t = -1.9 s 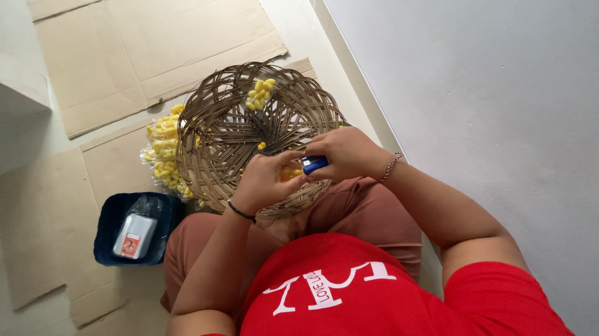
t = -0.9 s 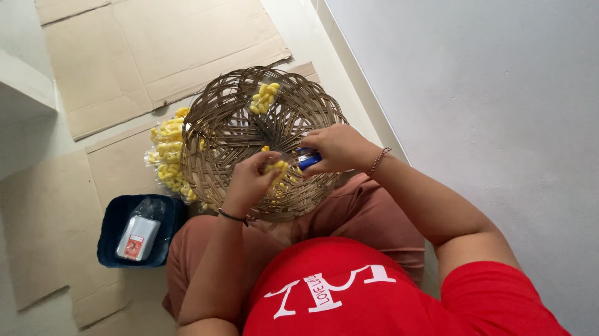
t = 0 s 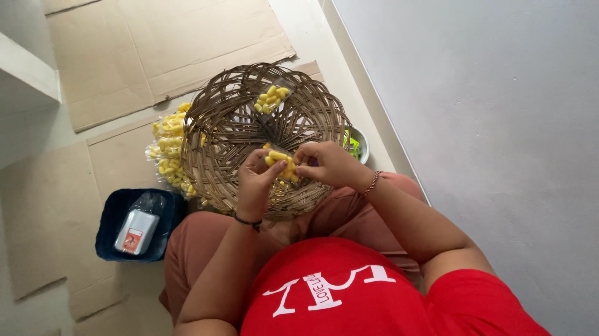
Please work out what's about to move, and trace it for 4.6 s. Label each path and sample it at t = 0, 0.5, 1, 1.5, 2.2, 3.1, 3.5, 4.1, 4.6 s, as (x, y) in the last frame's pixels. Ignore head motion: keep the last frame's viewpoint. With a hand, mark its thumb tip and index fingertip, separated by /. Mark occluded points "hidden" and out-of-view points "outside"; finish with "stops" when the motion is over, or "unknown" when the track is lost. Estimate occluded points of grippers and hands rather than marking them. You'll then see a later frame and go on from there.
clear packet of yellow snacks: (282, 164) (280, 170) (269, 190) (192, 199) (180, 172) hidden hidden hidden hidden
clear packet of yellow snacks: (272, 99) (272, 99) (272, 99) (272, 99) (272, 99) (271, 105) (275, 155) (290, 169) (288, 173)
left hand: (284, 162)/(275, 153) (281, 179)/(260, 152) (268, 201)/(238, 157) (197, 194)/(173, 181) (188, 171)/(172, 163) (159, 160)/(128, 153) (289, 176)/(272, 129) (290, 166)/(284, 145) (273, 154)/(275, 157)
right hand: (297, 175)/(299, 167) (287, 178)/(293, 173) (281, 203)/(281, 193) (285, 195)/(277, 174) (319, 132)/(318, 125) (294, 107)/(294, 106) (294, 147)/(295, 145) (303, 163)/(306, 160) (299, 159)/(302, 161)

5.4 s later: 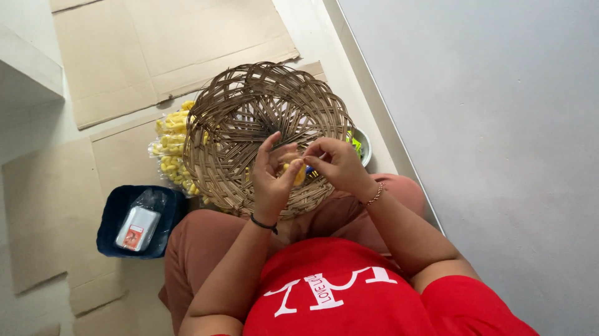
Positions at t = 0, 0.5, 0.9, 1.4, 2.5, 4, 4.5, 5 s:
blue stapler: (312, 169) (312, 169) (312, 169) (300, 162) (305, 162) (308, 167) stops
clear packet of yellow snacks: (295, 173) (291, 174) (275, 170) (265, 166) (273, 166) (282, 170) stops
left hand: (304, 161)/(280, 134) (302, 162)/(299, 157) (285, 162)/(282, 157) (280, 161)/(275, 155) (285, 161)/(283, 156) (290, 171)/(292, 163) (299, 184)/(294, 164) (299, 180)/(294, 164)
right hand: (306, 160)/(308, 159) (303, 162)/(305, 162) (307, 155)/(306, 141) (296, 174)/(295, 151) (302, 182)/(303, 152) (307, 180)/(310, 161) stops

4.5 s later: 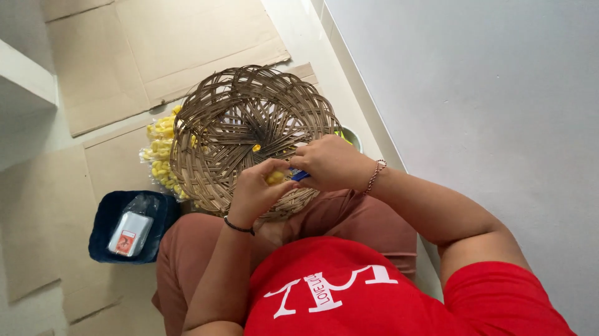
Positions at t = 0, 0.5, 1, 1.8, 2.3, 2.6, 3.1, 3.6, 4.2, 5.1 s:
blue stapler: (300, 175) (301, 174) (299, 171) (300, 172) (308, 169) (305, 170) (304, 171) (305, 170) (305, 168) (311, 150)
left hand: (292, 188)/(287, 168) (292, 184)/(287, 168) (283, 177)/(285, 168) (284, 175)/(286, 172) (283, 170)/(284, 168) (286, 174)/(288, 169) (289, 175)/(291, 169) (292, 179)/(293, 160) (301, 183)/(293, 163) (290, 172)/(286, 160)
right hand: (301, 185)/(305, 167) (300, 185)/(302, 166) (299, 184)/(304, 164) (301, 185)/(304, 165) (307, 188)/(305, 156) (304, 188)/(304, 162) (305, 185)/(305, 164) (308, 184)/(309, 163) (308, 178)/(311, 160) (299, 171)/(296, 140)

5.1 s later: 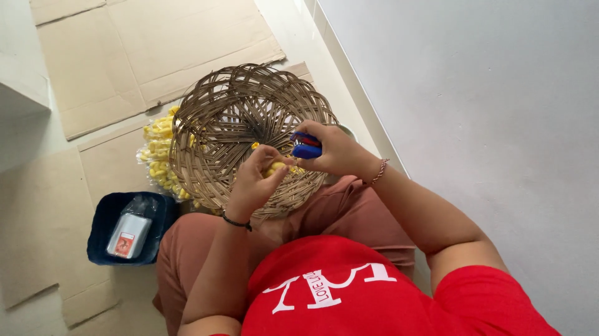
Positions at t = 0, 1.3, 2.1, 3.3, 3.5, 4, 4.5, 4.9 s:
blue stapler: (307, 147) (313, 156) (309, 154) (305, 170) stops
clear packet of yellow snacks: (278, 169) (284, 183) (282, 184) (277, 176) stops
left hand: (287, 170)/(282, 157) (288, 169)/(286, 164) (288, 169)/(286, 166) (290, 174)/(291, 168) (290, 173)/(291, 167) (289, 174)/(290, 168) (297, 187)/(289, 165) (296, 183)/(290, 168)
right hand: (296, 167)/(292, 137) (298, 173)/(297, 147) (293, 172)/(292, 146) (303, 191)/(302, 165) (304, 191)/(302, 164) (302, 190)/(301, 166) (306, 184)/(300, 165) (299, 186)/(302, 168)

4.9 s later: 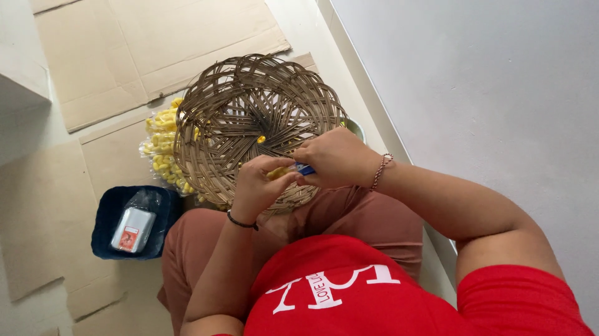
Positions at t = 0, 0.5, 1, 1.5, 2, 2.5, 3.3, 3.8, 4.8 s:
blue stapler: (305, 169) (299, 158) (308, 140) (308, 144) (312, 166) (313, 169) (307, 168) (294, 168) (277, 166)
clear packet of yellow snacks: (280, 173) (275, 165) (283, 170) (287, 173) (292, 176) (291, 177) (283, 173) (275, 174) (255, 156)
left hand: (298, 179)/(293, 164) (292, 173)/(285, 152) (286, 161)/(285, 153) (285, 156)/(290, 156) (294, 166)/(295, 161) (298, 171)/(299, 166) (305, 181)/(291, 156) (293, 175)/(286, 161) (260, 158)/(250, 153)
right hand: (301, 181)/(305, 164) (296, 173)/(300, 151) (293, 162)/(294, 135) (290, 162)/(292, 146) (302, 190)/(303, 154) (308, 189)/(313, 164) (298, 181)/(307, 160) (292, 176)/(299, 161) (276, 165)/(274, 147)

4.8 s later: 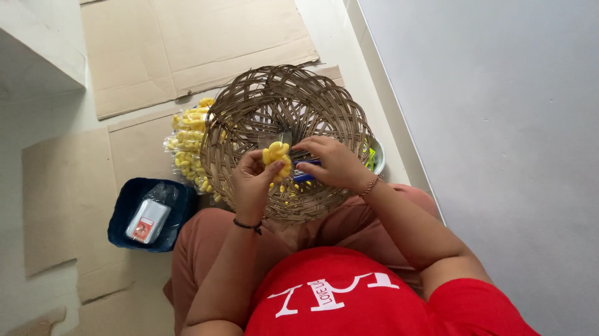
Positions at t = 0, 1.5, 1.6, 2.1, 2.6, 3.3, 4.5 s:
clear packet of yellow snacks: (277, 159) (303, 169) (303, 171) (307, 163) (302, 176) (286, 189) (170, 177)
left hand: (283, 161)/(272, 155) (295, 162)/(295, 157) (295, 162)/(296, 160) (301, 166)/(286, 152) (301, 176)/(296, 164) (283, 180)/(284, 171) (160, 168)/(155, 170)
right hand: (297, 169)/(297, 151) (307, 180)/(310, 166) (305, 178)/(307, 170) (310, 171)/(316, 164) (303, 187)/(308, 179) (293, 196)/(296, 196) (342, 171)/(335, 152)

